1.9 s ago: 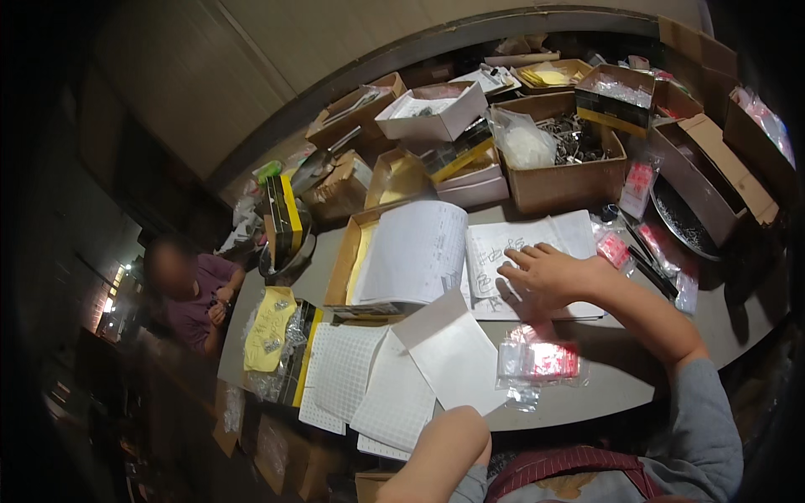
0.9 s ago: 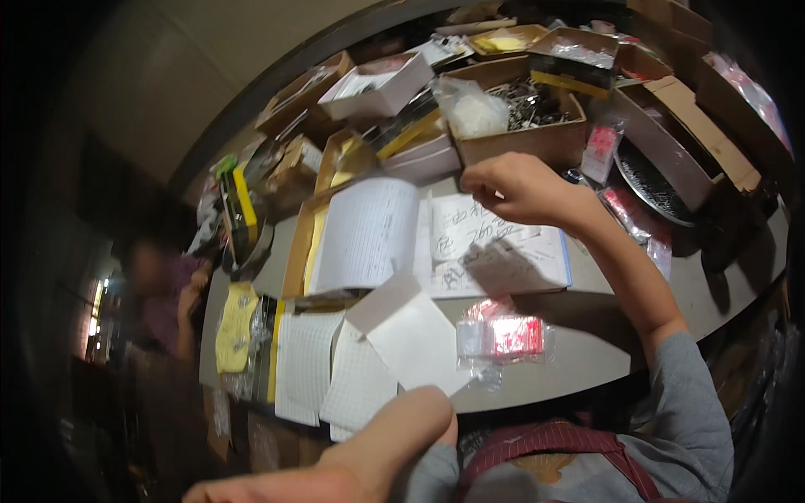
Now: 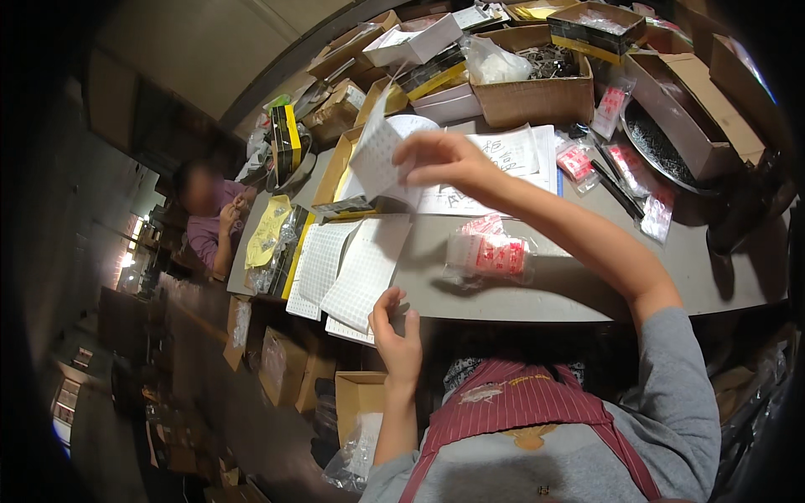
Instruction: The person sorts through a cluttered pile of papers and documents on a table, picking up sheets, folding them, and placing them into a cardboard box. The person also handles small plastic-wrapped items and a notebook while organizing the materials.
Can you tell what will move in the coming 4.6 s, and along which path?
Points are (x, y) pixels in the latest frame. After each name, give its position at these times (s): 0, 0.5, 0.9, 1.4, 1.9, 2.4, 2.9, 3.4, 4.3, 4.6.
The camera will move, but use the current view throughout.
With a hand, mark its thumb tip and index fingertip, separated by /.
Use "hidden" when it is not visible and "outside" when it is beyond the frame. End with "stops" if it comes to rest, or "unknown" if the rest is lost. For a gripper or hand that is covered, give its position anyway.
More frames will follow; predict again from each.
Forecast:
creased white sticker sheet: (380, 157) (347, 269) stops
pack of clear zip bags with red label: (488, 255) (488, 255) (481, 246) (525, 201) (607, 163) (611, 189) stops
left hand: (412, 312)/(394, 291) (425, 290)/(419, 269) (433, 292)/(432, 276) (518, 297)/(517, 256) (504, 296)/(508, 265) (504, 297)/(505, 264) (451, 314)/(454, 296) (351, 308)/(329, 288) (363, 303)/(351, 307) (378, 287)/(343, 283)
right hand: (413, 184)/(394, 164) (450, 242)/(446, 217) (499, 261)/(505, 245) (539, 206)/(530, 192) (620, 181)/(611, 165) (646, 199)/(628, 171) (530, 281)/(516, 260) (532, 277)/(515, 258) (541, 280)/(524, 260) (545, 280)/(527, 257)

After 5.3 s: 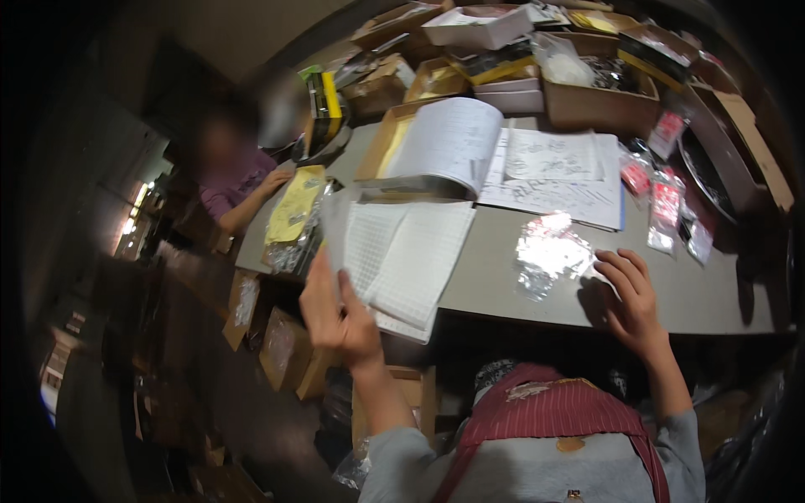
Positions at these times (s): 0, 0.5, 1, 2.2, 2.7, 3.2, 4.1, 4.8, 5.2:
creased white sticker sheet: (335, 236) (551, 289) (658, 214) (650, 212) (662, 212) (635, 215) (600, 340) (563, 344) (560, 337)
mostly used round-sticker sheet: (415, 264) (415, 264) (415, 264) (388, 251) (394, 255) (402, 256) stops
left hand: (342, 272)/(325, 257) (575, 368)/(585, 336) (469, 325)/(462, 301) (330, 264)/(328, 254) (352, 275)/(336, 264) (388, 281)/(365, 268) (496, 316)/(498, 300) (530, 332)/(530, 320) (523, 326)/(525, 315)
right hand: (610, 291)/(602, 266) (576, 372)/(583, 316) (692, 266)/(681, 251) (673, 261)/(661, 252) (679, 260)/(673, 245) (671, 265)/(669, 244) (636, 352)/(628, 338) (596, 349)/(586, 331) (597, 323)/(593, 322)

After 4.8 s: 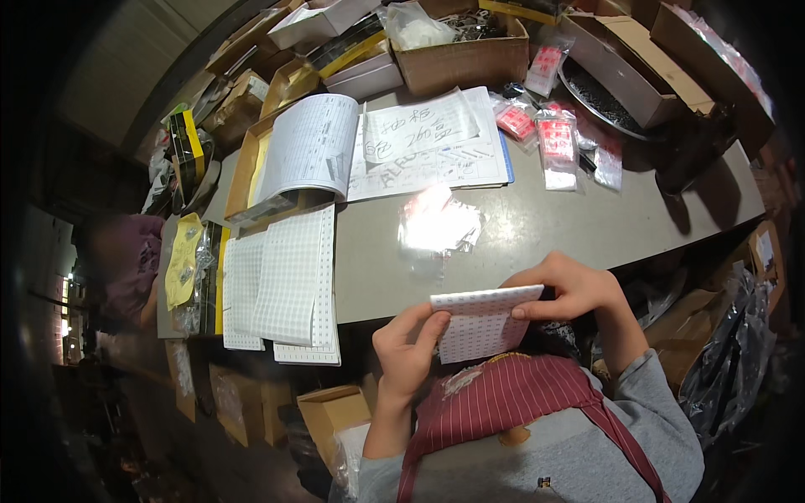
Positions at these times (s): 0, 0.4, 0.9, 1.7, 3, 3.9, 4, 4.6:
creased white sticker sheet: (483, 319) (477, 313) (395, 302) (404, 335) (434, 327) (556, 202) (556, 197) (531, 168)
left hand: (442, 318)/(438, 306) (433, 315)/(431, 301) (405, 357)/(364, 321) (366, 342)/(362, 316) (404, 335)/(400, 314) (333, 344)/(334, 326) (326, 343)/(327, 326) (262, 317)/(229, 312)
right hand: (519, 315)/(504, 298) (512, 289)/(507, 287) (453, 328)/(427, 300) (436, 311)/(415, 274) (449, 276)/(445, 273) (565, 148)/(562, 149) (567, 145)/(565, 146) (501, 135)/(480, 113)

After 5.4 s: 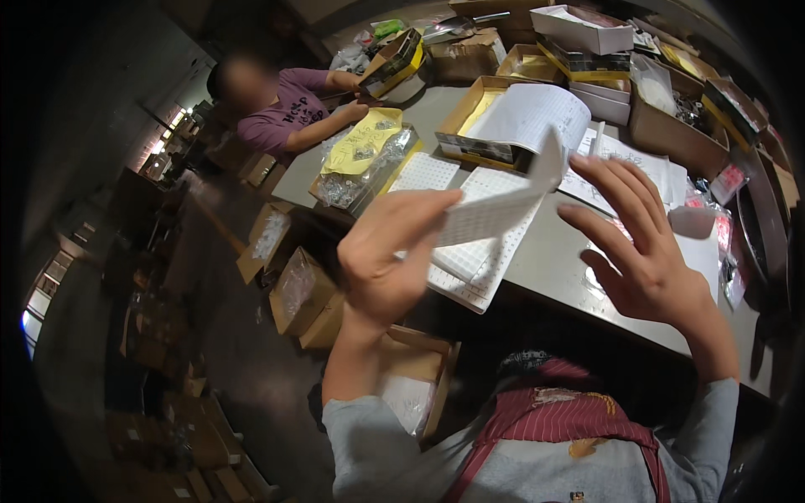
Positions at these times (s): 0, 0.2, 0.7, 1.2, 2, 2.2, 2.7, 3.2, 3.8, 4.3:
mostly used round-sticker sheet: (497, 207) (535, 219) (595, 107) (603, 114) (688, 111) (701, 115) (750, 138) (768, 147) (610, 137) (553, 165)
curled white sticker sheet: (423, 191) (423, 190) (425, 187) (463, 198) (506, 189) (530, 187) (511, 138) (614, 118) (605, 113) (594, 107)
white printed sticker sheet: (493, 258) (493, 258) (493, 258) (493, 258) (493, 258) (494, 204) (485, 160) (602, 138) hidden hidden
left hand: (429, 219)/(445, 198) (466, 224)/(482, 196) (400, 213)/(389, 198) (429, 228)/(430, 219) (489, 227)/(487, 186) (514, 230)/(519, 198) (475, 174)/(470, 168) (569, 141)/(576, 139) (468, 230)/(472, 219) (474, 282)/(436, 248)
right hand: (601, 248)/(574, 203) (588, 212)/(569, 173) (661, 157)/(655, 120) (660, 145)/(648, 117) (753, 134)/(750, 102) unknown

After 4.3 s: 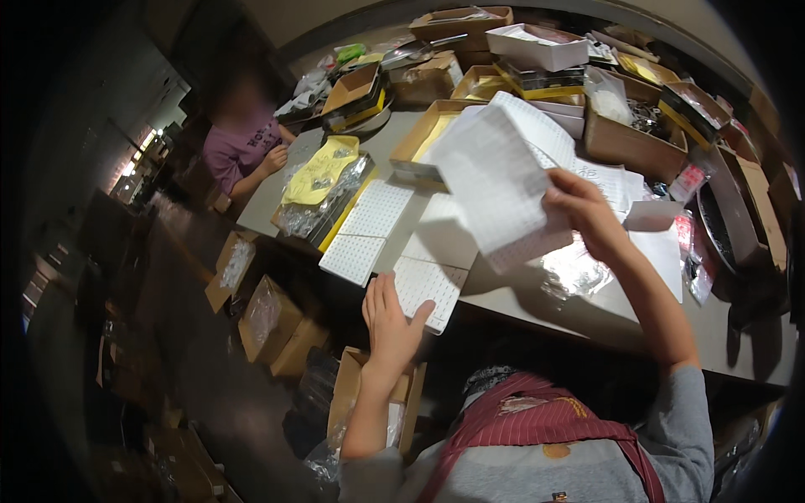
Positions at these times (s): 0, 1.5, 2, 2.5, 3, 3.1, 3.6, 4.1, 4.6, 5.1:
mostly used round-sticker sheet: (503, 186) (466, 377) (464, 393) (517, 397) (503, 341) (512, 336) (506, 239) (459, 240) (436, 256) (438, 250)
half-used round-sticker sheet: hidden (429, 275) (411, 309) (376, 373) (385, 295) (383, 287) (389, 279) (448, 304) (429, 308) (438, 307)
left hand: (431, 305)/(392, 275) (410, 309)/(407, 298) (422, 319)/(431, 327) (326, 335)/(362, 319) (375, 320)/(379, 289) (378, 313)/(378, 288) (386, 304)/(344, 267) (404, 279)/(409, 265) (374, 272)/(380, 262) (388, 273)/(396, 270)
right hand: (547, 190)/(533, 178) (455, 312)/(434, 296) (453, 351)/(427, 346) (465, 371)/(431, 362) (482, 299)/(444, 267) (490, 295)/(445, 259) (550, 180)/(540, 130) (499, 231)/(486, 181) (503, 266)/(475, 217) (500, 259)/(479, 216)

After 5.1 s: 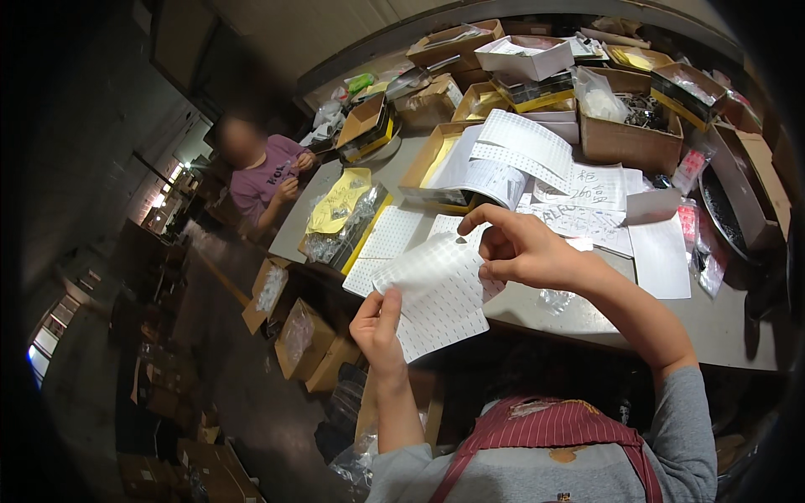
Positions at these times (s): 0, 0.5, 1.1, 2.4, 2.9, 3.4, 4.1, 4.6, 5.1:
mostly used round-sticker sheet: (430, 267) (443, 255) (481, 185) (470, 169) stops
half-used round-sticker sheet: (438, 317) (438, 311) (422, 285) (456, 245) (455, 253) (451, 261) (341, 297) (349, 332) (346, 349)
left hand: (391, 289)/(400, 287) (403, 295)/(402, 278) (416, 319)/(392, 270) (435, 310)/(411, 271) (437, 304)/(440, 294) (433, 304)/(440, 304) (325, 334)/(302, 318) (330, 360)/(313, 341) (328, 372)/(309, 354)
right hand: (489, 269)/(467, 233) (496, 235)/(476, 214) (524, 215)/(511, 193) (482, 230)/(482, 228) (481, 235)/(486, 234) (481, 247)/(486, 244) (468, 315)/(445, 291) (461, 327)/(454, 306) (462, 313)/(459, 304)

